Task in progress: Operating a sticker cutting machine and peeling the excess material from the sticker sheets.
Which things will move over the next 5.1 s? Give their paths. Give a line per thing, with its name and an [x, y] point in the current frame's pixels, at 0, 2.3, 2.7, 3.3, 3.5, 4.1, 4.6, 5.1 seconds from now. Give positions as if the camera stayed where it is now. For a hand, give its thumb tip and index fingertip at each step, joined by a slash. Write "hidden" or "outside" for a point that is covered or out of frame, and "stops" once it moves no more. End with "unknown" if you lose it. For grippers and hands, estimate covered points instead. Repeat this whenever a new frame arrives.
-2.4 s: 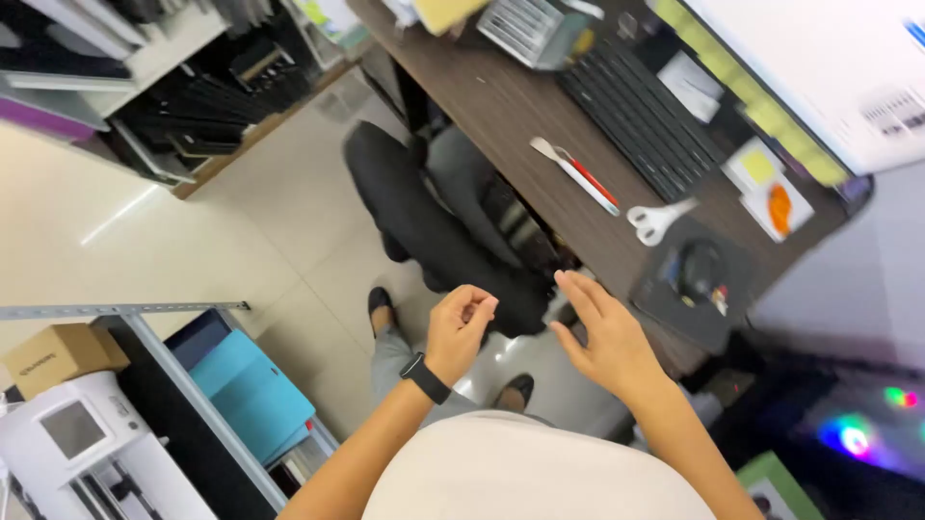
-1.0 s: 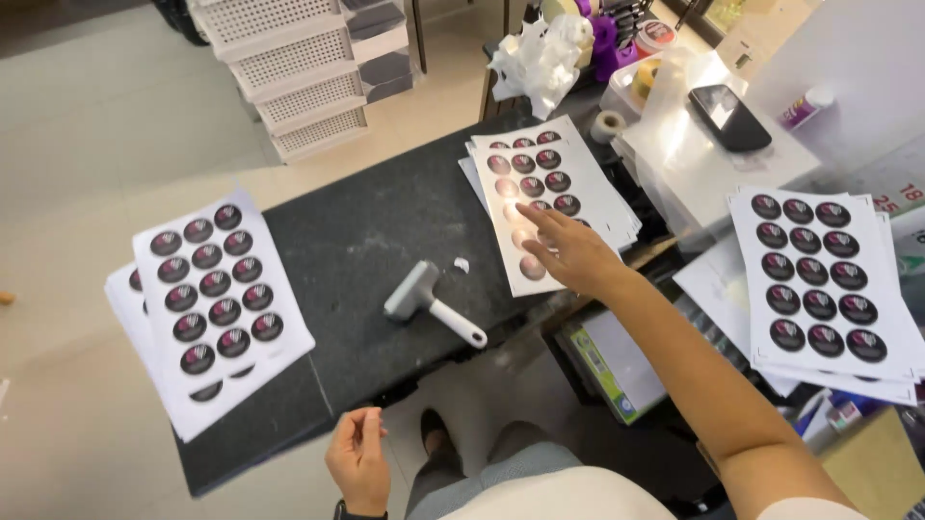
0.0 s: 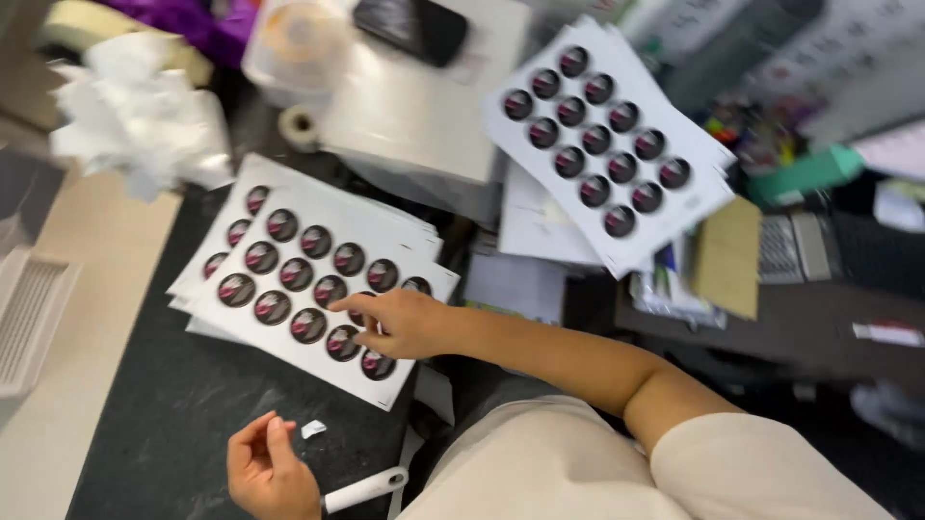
white-handled scissors: hidden hidden hidden [242, 201] [175, 142] [135, 113] [164, 118] [161, 114]
left hand: [268, 414]/[276, 418] [634, 359]/[635, 358] [524, 372]/[524, 373] [290, 375]/[294, 375] [216, 344]/[222, 346] [103, 22]/[106, 28] [114, 70]/[123, 77] [88, 52]/[103, 57]

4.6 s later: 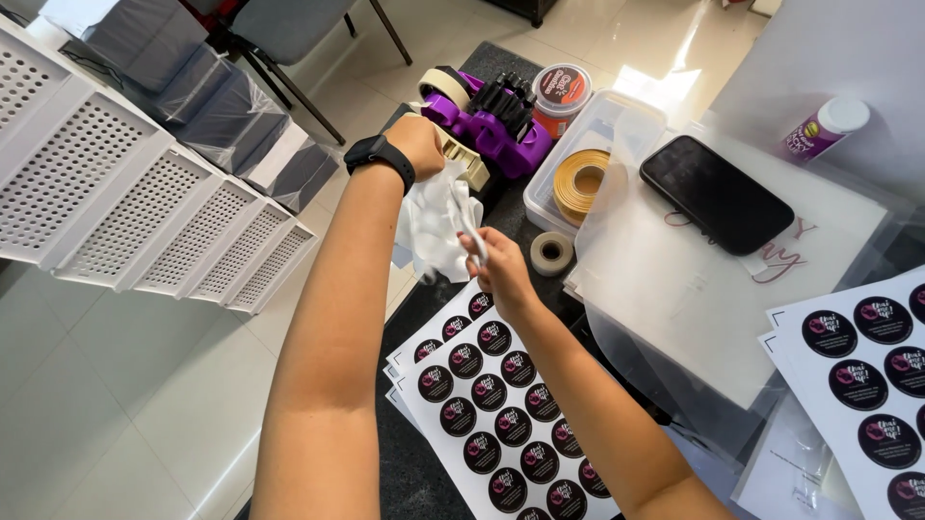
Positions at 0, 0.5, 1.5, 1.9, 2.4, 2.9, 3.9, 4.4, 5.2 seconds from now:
white-handled scissors: [467, 220] [467, 217] [501, 231] [486, 279] [471, 283] [459, 339] [418, 330] [394, 289] [389, 288]
left hand: [439, 158]/[441, 163] [433, 149]/[440, 153] [382, 179]/[379, 182] [419, 258]/[413, 256] [386, 231]/[374, 227] [419, 275]/[418, 263] [418, 254]/[413, 250] [414, 249]/[416, 252] [399, 253]/[398, 259]
right hand: [462, 236]/[456, 234] [469, 225]/[452, 226] [493, 245]/[501, 234] [488, 288]/[490, 272] [495, 291]/[491, 269] [486, 347]/[484, 325] [447, 326]/[450, 323] [421, 281]/[427, 287] [420, 285]/[430, 296]

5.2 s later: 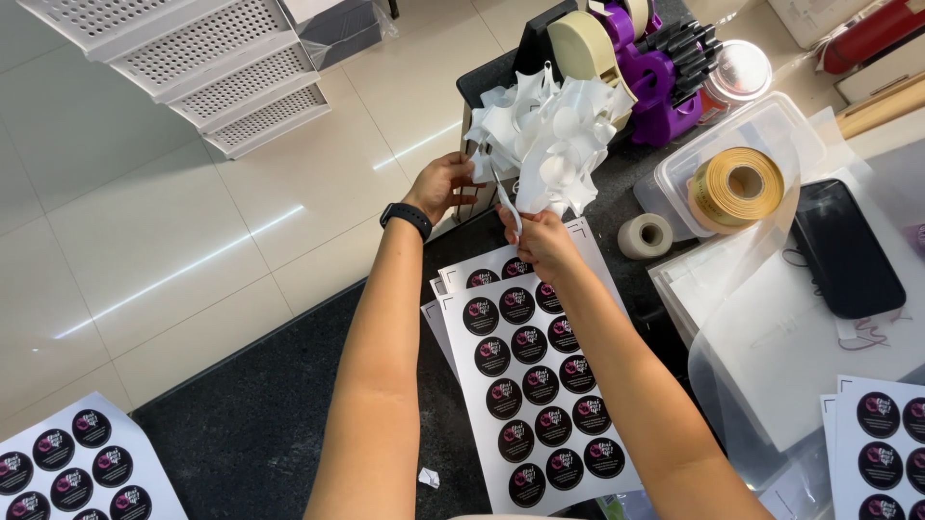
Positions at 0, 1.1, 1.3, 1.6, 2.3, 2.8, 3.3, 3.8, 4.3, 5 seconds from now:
white-handled scissors: [503, 195] [495, 202] [501, 197] [471, 243] [490, 157] [485, 166] [397, 418] outside hidden hidden
small white scrap of sticker paper: [481, 168] [471, 165] [461, 153] [461, 152] [461, 156] [448, 159] [447, 343] outside outside outside
left hand: [479, 162]/[474, 167] [462, 180]/[460, 155] [442, 165]/[447, 160] [439, 155]/[447, 153] [445, 160]/[450, 162] [429, 163]/[433, 167] [432, 348]/[432, 349] outside outside outside
right hand: [498, 205]/[501, 221] [487, 209]/[491, 220] [497, 209]/[495, 219] [497, 256]/[479, 230] [497, 157]/[497, 169] [502, 176]/[500, 174] [403, 398]/[398, 374] outside outside outside

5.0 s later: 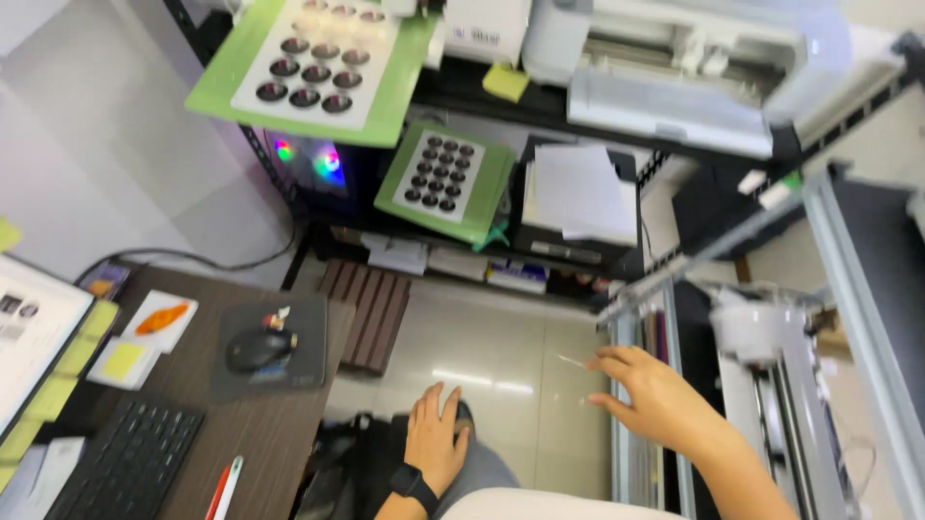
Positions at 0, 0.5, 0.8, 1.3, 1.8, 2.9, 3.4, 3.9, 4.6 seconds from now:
small white scrap of sticker paper: [574, 361] [541, 90] outside outside outside outside outside stops
left hand: [464, 429]/[458, 391] [544, 240]/[542, 229] [507, 233]/[504, 230] [426, 226]/[424, 224] [373, 238]/[377, 243] [388, 225]/[383, 220] [389, 234]/[390, 243] stops
right hand: [593, 398]/[589, 364] [558, 136]/[551, 96] [506, 17]/outside [473, 0]/outside [471, 1]/outside outside [472, 7]/outside stops

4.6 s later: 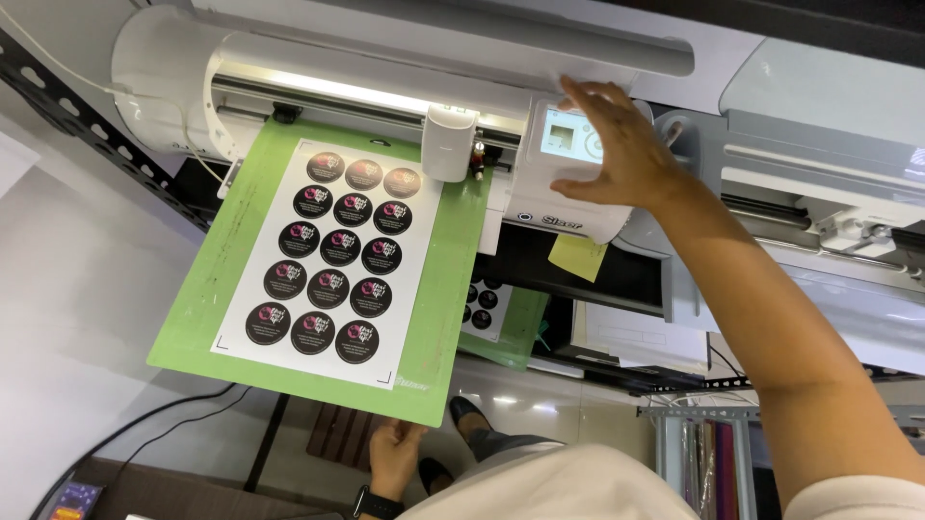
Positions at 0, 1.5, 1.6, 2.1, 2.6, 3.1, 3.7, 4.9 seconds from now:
small white scrap of sticker paper: [556, 81] [542, 88] [534, 87] [541, 78] [545, 80] [575, 75] [625, 91] [580, 107]
green cutting mat with sticker sheet: [334, 257] [334, 257] [334, 257] [334, 257] [334, 257] [337, 257] [335, 281] [338, 275]
left hand: [426, 422]/[425, 430] [410, 426]/[413, 433] [412, 425]/[415, 431] [416, 428]/[414, 428] [358, 419]/[376, 403] [326, 381]/[310, 354] [307, 413]/[280, 390] [325, 398]/[290, 380]
right hand: [553, 183]/[564, 80] [555, 183]/[555, 87] [554, 184]/[552, 88] [556, 181]/[553, 80] [559, 179]/[556, 80] [564, 158]/[581, 69] [607, 179]/[629, 90] [589, 197]/[590, 105]

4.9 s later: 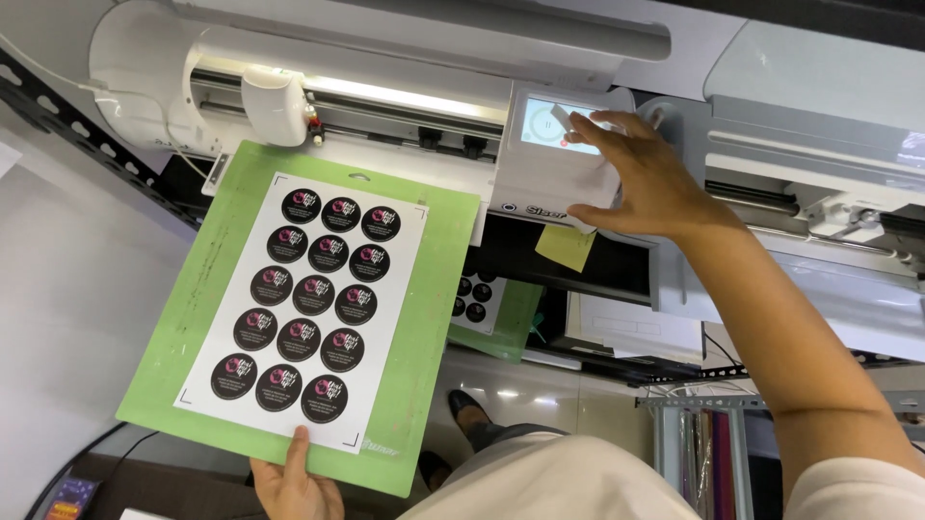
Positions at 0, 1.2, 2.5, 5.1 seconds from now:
small white scrap of sticker paper: [562, 117] [423, 208] [427, 212] [384, 161]
green cutting mat with sticker sheet: [311, 299] [273, 290] [261, 300] [250, 257]
left hand: [302, 428]/[267, 408] [311, 430]/[296, 405] [308, 435]/[291, 406] [282, 341]/[180, 389]
right hand: [574, 212]/[571, 117] [433, 216]/[430, 241] [424, 225]/[456, 221] unknown

